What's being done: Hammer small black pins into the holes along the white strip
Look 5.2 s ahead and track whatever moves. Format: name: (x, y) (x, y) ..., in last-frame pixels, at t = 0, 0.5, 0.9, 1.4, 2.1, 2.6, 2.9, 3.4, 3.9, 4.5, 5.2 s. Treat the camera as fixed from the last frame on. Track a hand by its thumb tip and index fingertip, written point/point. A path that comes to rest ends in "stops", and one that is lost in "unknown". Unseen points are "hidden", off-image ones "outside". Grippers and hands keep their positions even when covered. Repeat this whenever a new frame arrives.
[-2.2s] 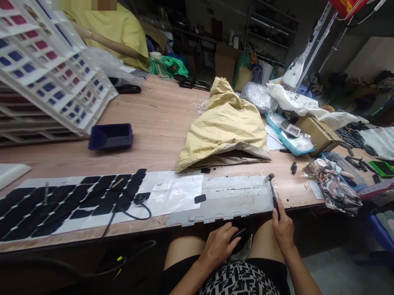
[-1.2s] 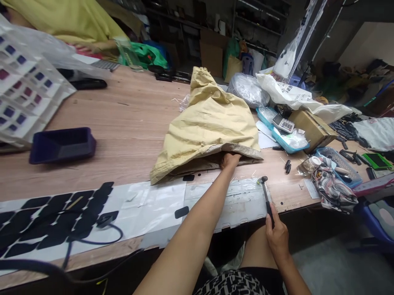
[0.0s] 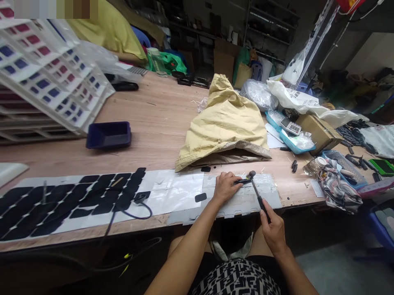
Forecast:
small hammer with black grip: (258, 195) (251, 198) (274, 193) (276, 195) (275, 194) (275, 194) (275, 194) (276, 195) (273, 195) (258, 195) (276, 193)
slim black plastic piece: (243, 181) (243, 180) (244, 180) (249, 216) hidden hidden hidden hidden hidden hidden hidden
left hand: (241, 184)/(242, 180) (241, 184)/(243, 181) (241, 183)/(242, 180) (245, 218)/(247, 215) (251, 155)/(250, 157) (250, 153)/(250, 155) (253, 155)/(250, 159) (240, 184)/(240, 181) (243, 183)/(243, 180) stops
right hand: (263, 212)/(261, 200) (259, 213)/(256, 200) (276, 207)/(277, 197) (278, 207)/(279, 198) (277, 208)/(278, 197) (277, 208)/(279, 198) (277, 207)/(279, 198) (277, 207)/(279, 198) (275, 210)/(276, 198) (263, 211)/(262, 199) (279, 206)/(280, 196)

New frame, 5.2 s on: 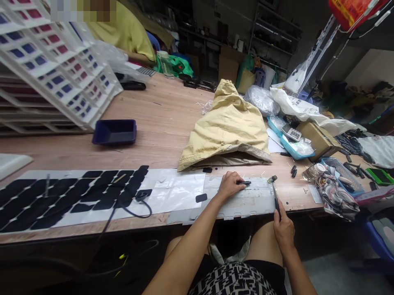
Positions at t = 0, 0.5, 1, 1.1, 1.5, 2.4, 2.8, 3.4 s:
small hammer with black grip: (276, 197) (275, 198) (275, 198) (275, 198) (275, 199) (275, 198) (262, 197) (253, 199)
slim black plastic piece: (244, 182) (240, 232) hidden hidden hidden hidden hidden hidden
left hand: (245, 186)/(245, 183) (241, 234)/(242, 228) (240, 159)/(238, 157) (240, 155)/(236, 153) unknown
right hand: (278, 211)/(279, 201) (277, 211)/(279, 201) (277, 212)/(278, 201) (276, 212)/(278, 202) (276, 212)/(278, 202) (277, 211)/(278, 202) (268, 214)/(267, 201) (260, 216)/(258, 203)

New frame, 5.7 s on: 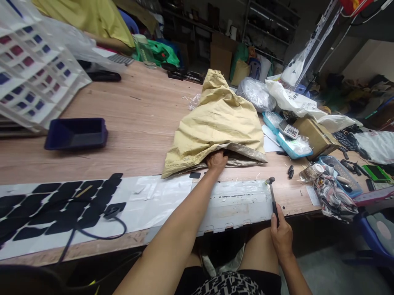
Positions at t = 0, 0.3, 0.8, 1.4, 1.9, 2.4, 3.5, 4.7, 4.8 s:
small hammer with black grip: (273, 201) (274, 201) (273, 203) (252, 208) (255, 205) (275, 201) stops
yellow woven sack: (218, 125) (218, 125) (218, 125) (218, 125) (218, 125) (218, 125) (226, 116) (222, 125) (222, 125)
slim black plastic piece: hidden (236, 183) (237, 191) (235, 189) (236, 189) (239, 201) hidden hidden hidden
slim black plastic piece: hidden hidden hidden hidden hidden hidden hidden (218, 162) (229, 174)
left hand: (229, 157)/(227, 157) (234, 184)/(234, 181) (235, 194)/(235, 190) (235, 192)/(236, 190) (235, 192)/(235, 190) (236, 205)/(237, 201) (193, 122)/(193, 121) (222, 164)/(220, 162) (230, 177)/(229, 174)
right hand: (275, 215)/(277, 205) (275, 215)/(277, 204) (274, 218)/(276, 206) (258, 226)/(256, 211) (261, 221)/(260, 207) (276, 214)/(279, 203) stops

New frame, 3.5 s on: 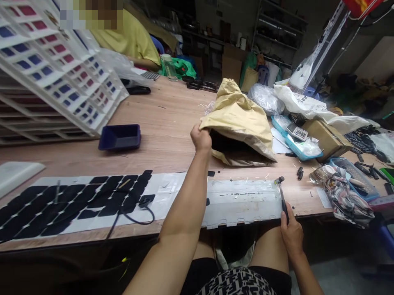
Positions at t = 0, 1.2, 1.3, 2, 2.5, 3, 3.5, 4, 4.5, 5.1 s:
small hammer with black grip: (283, 200) (282, 201) (282, 200) (278, 204) (261, 203) (255, 204) (282, 198) stops
yellow woven sack: (237, 120) (233, 129) stops
slim black plastic piece: hidden (229, 163) (240, 174) (247, 188) (245, 187) (246, 187) (247, 187) (247, 239) hidden hidden
left hand: (209, 126)/(209, 125) (233, 164)/(231, 162) (240, 176)/(240, 174) (245, 190)/(245, 187) (245, 190)/(246, 187) (246, 189)/(245, 188) (246, 188)/(245, 187) (243, 240)/(245, 237) (237, 191)/(238, 185) (222, 163)/(221, 159)
right hand: (284, 213)/(286, 204) (284, 214)/(287, 205) (284, 214)/(287, 205) (280, 220)/(282, 208) (267, 221)/(266, 208) (263, 221)/(260, 208) (284, 213)/(287, 203) stops

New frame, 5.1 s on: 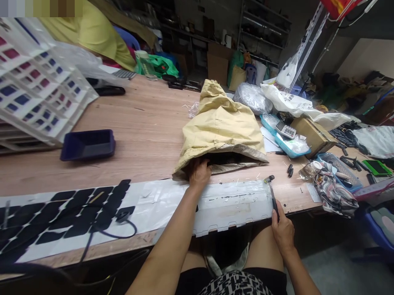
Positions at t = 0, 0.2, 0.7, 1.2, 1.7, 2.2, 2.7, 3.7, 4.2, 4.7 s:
small hammer with black grip: (273, 198) (273, 197) (274, 198) (260, 202) (255, 203) (262, 198) (272, 199) (272, 198) (271, 199) (264, 200)
slim black plastic piece: hidden (230, 179) (237, 190) (239, 189) (239, 188) (239, 188) (242, 214) hidden hidden hidden
left hand: (210, 165)/(210, 161) (230, 181)/(232, 177) (238, 192)/(239, 185) (239, 191)/(240, 188) (240, 190)/(241, 188) (240, 190)/(241, 188) (241, 215)/(242, 210) (221, 165)/(220, 160) (237, 192)/(238, 189) (237, 192)/(237, 188)
right hand: (276, 212)/(278, 202) (275, 212)/(278, 202) (275, 212)/(278, 202) (266, 219)/(266, 207) (262, 221)/(262, 208) (268, 214)/(268, 203) (274, 211)/(277, 201) (273, 212)/(276, 202) (274, 212)/(277, 202) (270, 217)/(272, 205)

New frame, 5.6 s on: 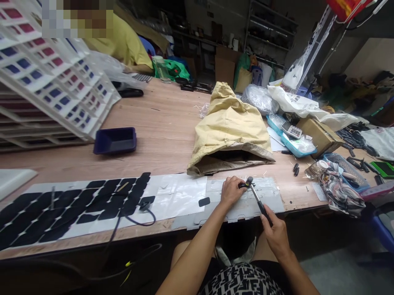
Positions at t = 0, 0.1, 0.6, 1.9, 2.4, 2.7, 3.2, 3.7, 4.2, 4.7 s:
small hammer with black grip: (258, 201) (266, 197) (278, 196) (277, 197) (277, 197) (277, 197) (277, 198) (259, 198) (258, 197) (281, 191)
slim black plastic piece: (245, 185) (246, 185) (249, 210) hidden hidden hidden hidden hidden hidden hidden
slim black plastic piece: hidden hidden hidden (242, 170) (244, 182) (244, 183) (245, 185) (243, 184) (243, 184) (244, 187)
left hand: (245, 188)/(245, 185) (245, 188)/(245, 185) (245, 212)/(247, 208) (242, 173)/(240, 172) (241, 186)/(240, 184) (242, 186)/(241, 184) (243, 187)/(243, 184) (243, 187)/(243, 184) (243, 186)/(242, 184) (245, 193)/(245, 189)
right hand: (265, 215)/(263, 204) (271, 212)/(271, 201) (280, 211)/(283, 201) (279, 211)/(281, 201) (279, 211)/(281, 201) (279, 211)/(282, 201) (279, 211)/(279, 201) (265, 213)/(264, 202) (264, 212)/(263, 201) (282, 204)/(286, 196)

